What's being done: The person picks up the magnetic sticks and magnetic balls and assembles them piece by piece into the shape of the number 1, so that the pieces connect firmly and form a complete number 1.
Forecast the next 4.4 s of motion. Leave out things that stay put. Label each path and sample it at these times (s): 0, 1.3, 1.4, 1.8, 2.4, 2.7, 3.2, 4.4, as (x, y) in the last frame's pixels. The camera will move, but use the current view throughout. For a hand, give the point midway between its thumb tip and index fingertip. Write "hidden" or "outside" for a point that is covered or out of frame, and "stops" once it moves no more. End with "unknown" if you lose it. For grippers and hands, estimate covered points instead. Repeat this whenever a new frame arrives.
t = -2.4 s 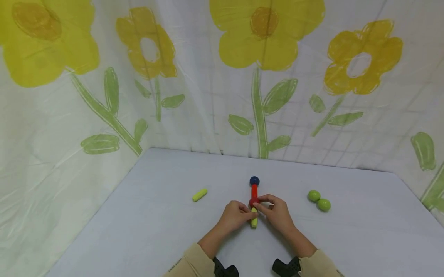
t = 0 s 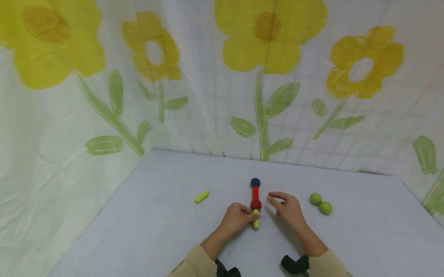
right hand: (265, 196) (321, 195) (323, 197) (325, 201) stops

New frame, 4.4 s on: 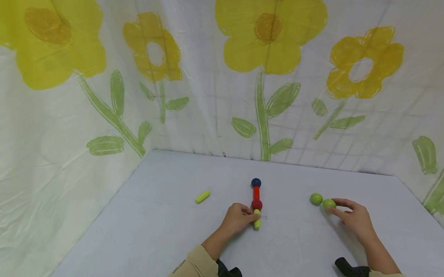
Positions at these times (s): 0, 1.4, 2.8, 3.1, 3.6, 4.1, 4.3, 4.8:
green magnetic ball: (330, 205) (313, 211) (276, 225) (268, 230) (260, 235) stops
right hand: (327, 204) (311, 209) (273, 225) (264, 230) (256, 235) stops

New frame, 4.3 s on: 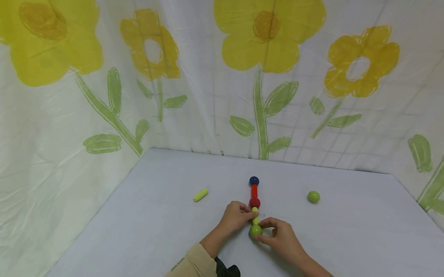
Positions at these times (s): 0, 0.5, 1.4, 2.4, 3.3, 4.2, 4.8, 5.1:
lime green magnetic stick: (201, 195) (201, 195) (201, 195) (201, 195) (201, 194) (200, 189) (202, 185) (204, 186)
left hand: (253, 216) (252, 216) (225, 193) (196, 190) (200, 194) (198, 189) (199, 185) (202, 185)

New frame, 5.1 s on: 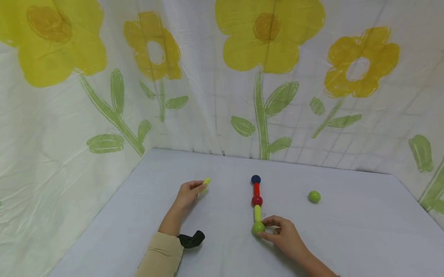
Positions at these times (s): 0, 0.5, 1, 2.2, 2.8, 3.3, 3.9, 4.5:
red magnetic stick with blue and red balls: (257, 190) (256, 187) (256, 184) (255, 178) stops
lime green magnetic stick: (257, 213) (258, 210) (257, 206) (255, 198) stops
green magnetic ball: (258, 229) (258, 224) (258, 220) (256, 211) stops
lime green magnetic stick: (205, 185) (215, 186) (227, 190) (243, 209) (254, 224) stops
left hand: (203, 185) (213, 186) (223, 189) (241, 208) (252, 223) stops
right hand: (256, 228) (257, 225) (256, 220) (255, 211) stops

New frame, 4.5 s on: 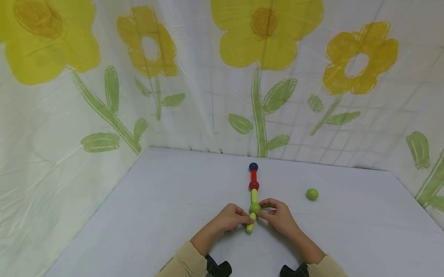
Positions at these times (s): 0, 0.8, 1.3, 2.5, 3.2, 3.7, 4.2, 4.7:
right hand: (254, 209) (255, 207) (254, 207) (255, 207) (268, 199) (291, 188) (306, 185) (310, 189)

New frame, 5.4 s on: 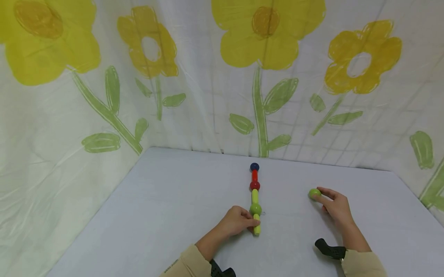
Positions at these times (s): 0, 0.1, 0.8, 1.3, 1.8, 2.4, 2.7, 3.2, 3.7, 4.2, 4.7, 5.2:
green magnetic ball: (315, 194) (315, 194) (315, 194) (315, 195) (315, 196) (305, 199) (298, 205) (290, 215) (279, 226) (268, 237) (262, 241) (257, 241)
right hand: (312, 192) (313, 192) (313, 192) (314, 193) (314, 194) (304, 196) (297, 202) (289, 212) (276, 224) (265, 236) (259, 240) (256, 240)

